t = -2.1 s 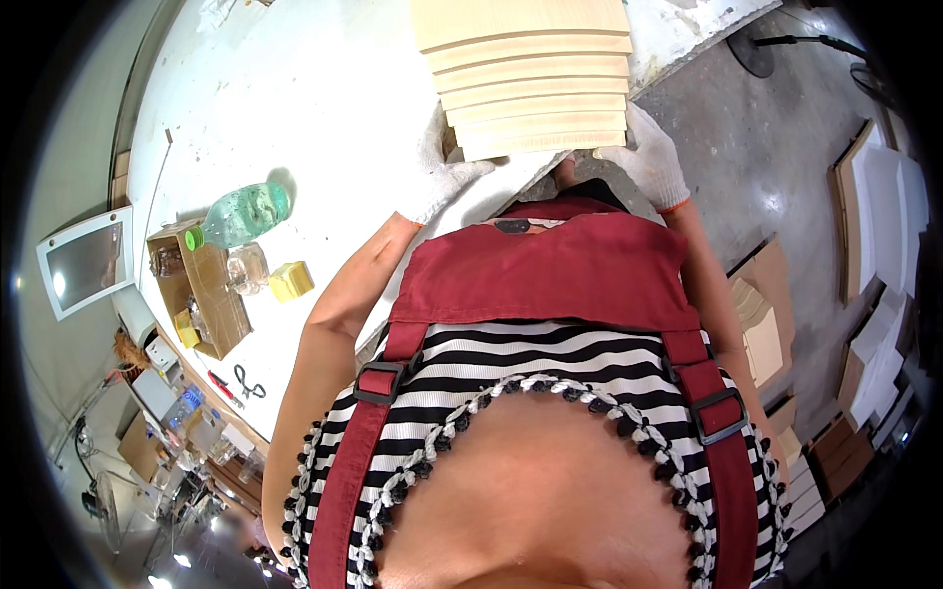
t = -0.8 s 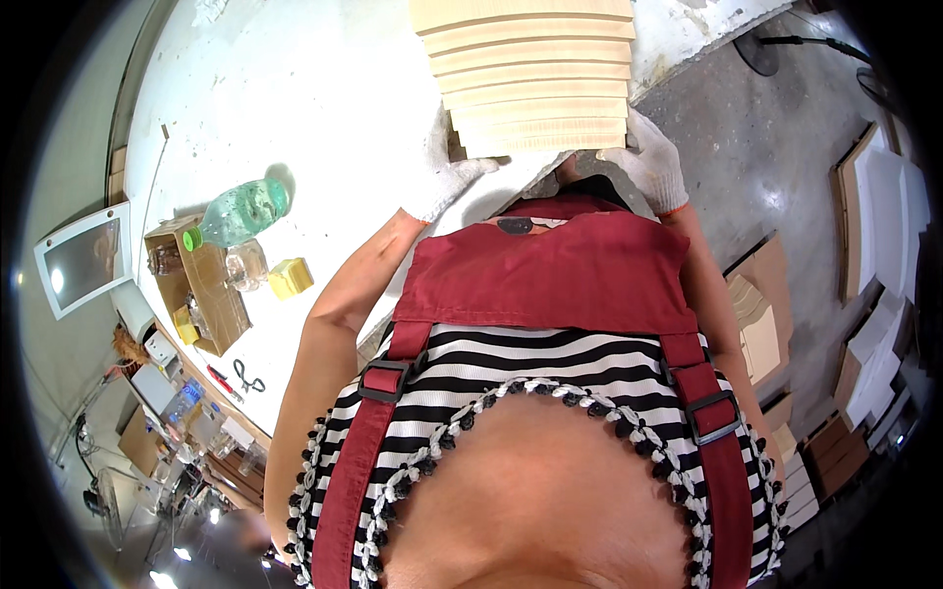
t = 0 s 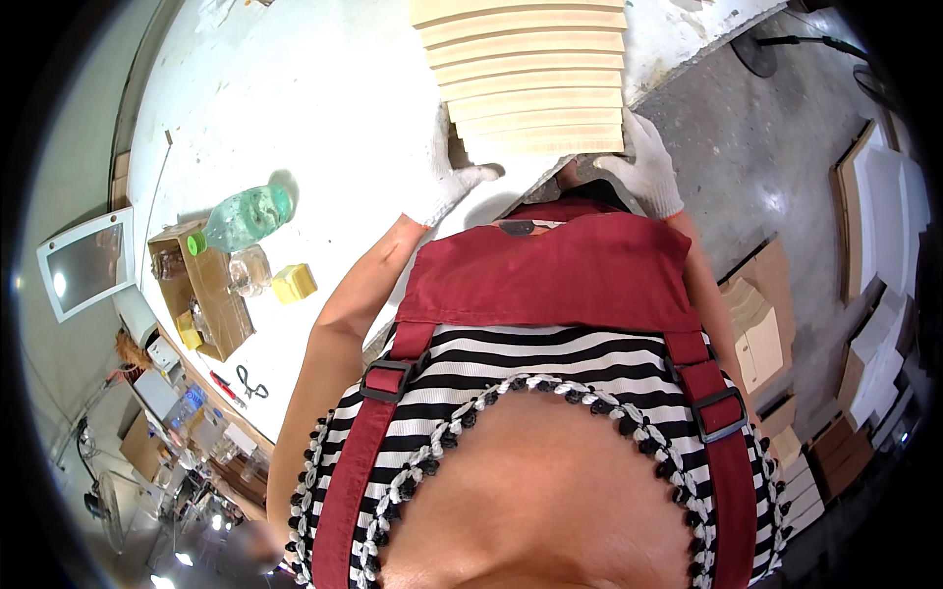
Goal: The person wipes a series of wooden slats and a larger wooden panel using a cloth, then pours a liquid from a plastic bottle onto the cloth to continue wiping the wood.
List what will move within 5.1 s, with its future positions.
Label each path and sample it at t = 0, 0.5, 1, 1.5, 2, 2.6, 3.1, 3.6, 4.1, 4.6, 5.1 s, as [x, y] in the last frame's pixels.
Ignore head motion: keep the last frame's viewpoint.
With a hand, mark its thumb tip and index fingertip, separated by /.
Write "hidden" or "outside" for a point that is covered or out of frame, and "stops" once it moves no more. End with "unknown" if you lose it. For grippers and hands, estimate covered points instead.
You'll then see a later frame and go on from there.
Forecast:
stack of light wooden panels: [525, 62] [523, 55] [530, 49] [531, 12] outside outside stops
yellow sponge pad: [293, 283] [293, 283] [293, 283] [293, 283] [293, 283] [293, 283] [305, 272] [635, 149] [720, 116] [578, 182] [705, 106]
left hand: [506, 177]/[458, 99] [504, 168]/[476, 114] [497, 151]/[465, 102] [488, 147]/[482, 122] [582, 130]/[578, 105] [295, 297]/[307, 323] [321, 266]/[297, 270] [610, 187]/[575, 84] outside outside outside
right hand: [606, 158]/[621, 104] [607, 155]/[612, 109] [616, 142]/[618, 113] [615, 154]/[620, 133] [701, 97]/[690, 91] [712, 146]/[698, 140] [602, 197]/[598, 183] [636, 181]/[641, 136] [713, 119]/[728, 113] [577, 191]/[598, 164] [689, 109]/[704, 104]

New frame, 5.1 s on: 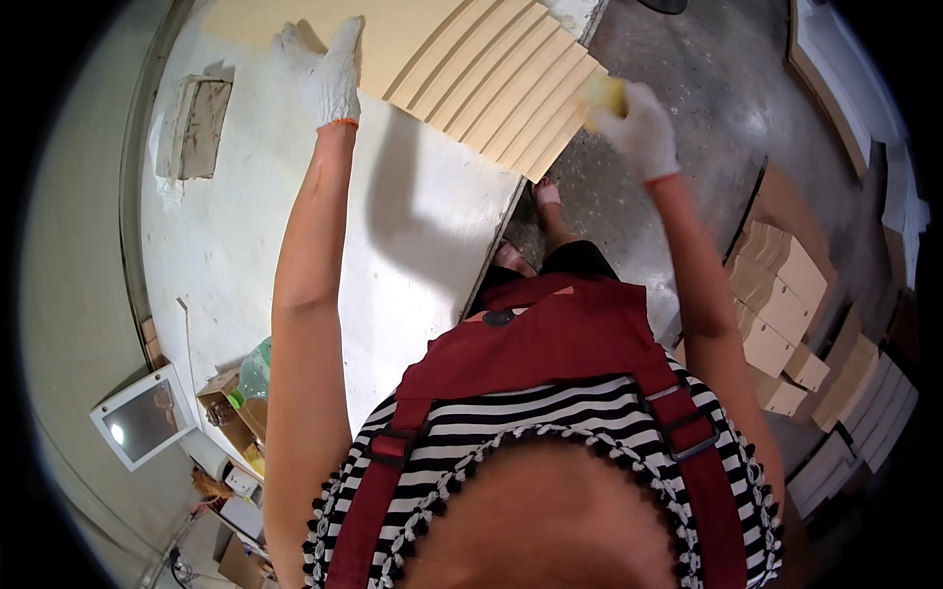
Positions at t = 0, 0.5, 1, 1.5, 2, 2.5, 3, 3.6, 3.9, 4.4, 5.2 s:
yellow sponge pad: [603, 100] [625, 75] [483, 234] [590, 60] [550, 86] [515, 124] [585, 52] [567, 64] [482, 169] [539, 98] [543, 46]
right hand: [591, 111]/[606, 94] [618, 80]/[629, 67] [488, 239]/[502, 205] [583, 73]/[598, 55] [536, 99]/[554, 84] [524, 132]/[534, 93] [586, 47]/[598, 38] [554, 87]/[568, 71] [483, 198]/[482, 153] [546, 112]/[549, 80] [541, 68]/[554, 45]

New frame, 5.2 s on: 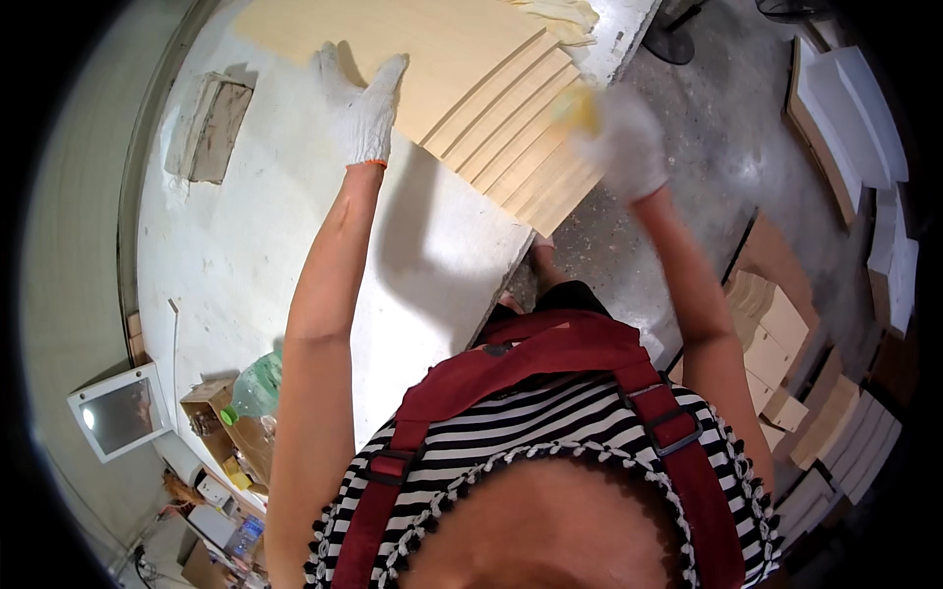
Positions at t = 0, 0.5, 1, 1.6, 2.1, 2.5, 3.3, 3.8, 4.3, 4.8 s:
yellow sponge pad: [576, 110] [527, 170] [593, 85] [581, 65] [576, 78] [468, 145] [594, 31] [615, 16] [442, 146] [493, 92]
right hand: [568, 129]/[583, 107] [520, 187]/[539, 163] [578, 88]/[592, 81] [574, 60]/[589, 61] [553, 89]/[572, 76] [459, 164]/[483, 136] [577, 41]/[600, 32] [590, 13]/[606, 14] [439, 159]/[462, 128] [467, 115]/[493, 88]

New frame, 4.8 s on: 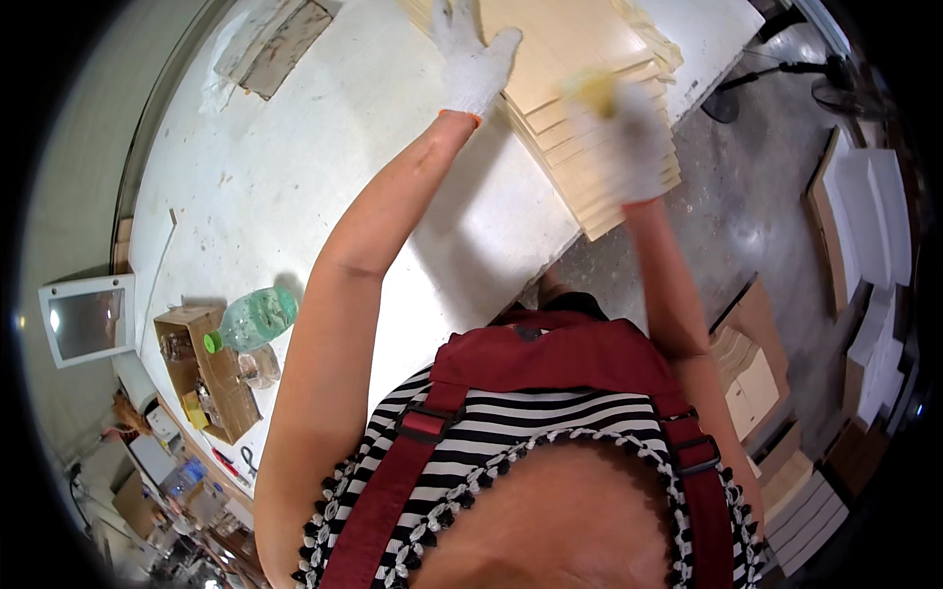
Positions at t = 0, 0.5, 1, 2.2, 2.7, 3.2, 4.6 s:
yellow sponge pad: [592, 96] [608, 116] [589, 192] [681, 167] [647, 208] [676, 173] [615, 175]
left hand: [509, 38]/[454, 1] [503, 39]/[446, 5] [488, 39]/[436, 5] [481, 37]/[439, 4] [497, 32]/outside [495, 31]/outside [501, 36]/[442, 4]
right hand: [566, 107]/[591, 92] [606, 129]/[626, 100] [585, 209]/[598, 172] [670, 178]/[686, 160] [638, 219]/[651, 201] [663, 184]/[683, 171] [604, 190]/[622, 168]

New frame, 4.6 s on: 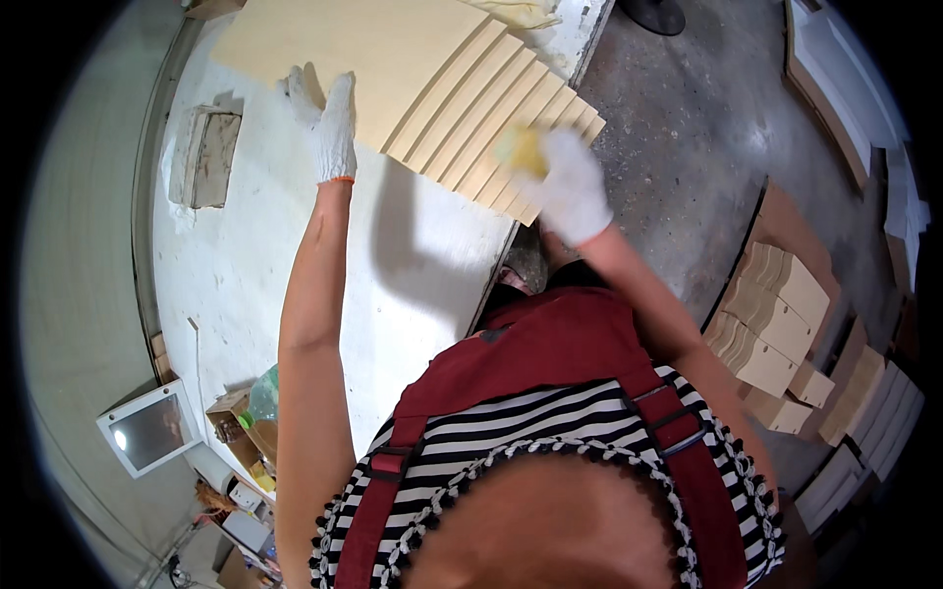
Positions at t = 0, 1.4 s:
yellow sponge pad: [522, 150] [548, 46]
left hand: [350, 76]/[296, 71] [335, 93]/[286, 85]
right hand: [514, 172]/[528, 139] [552, 61]/[551, 27]

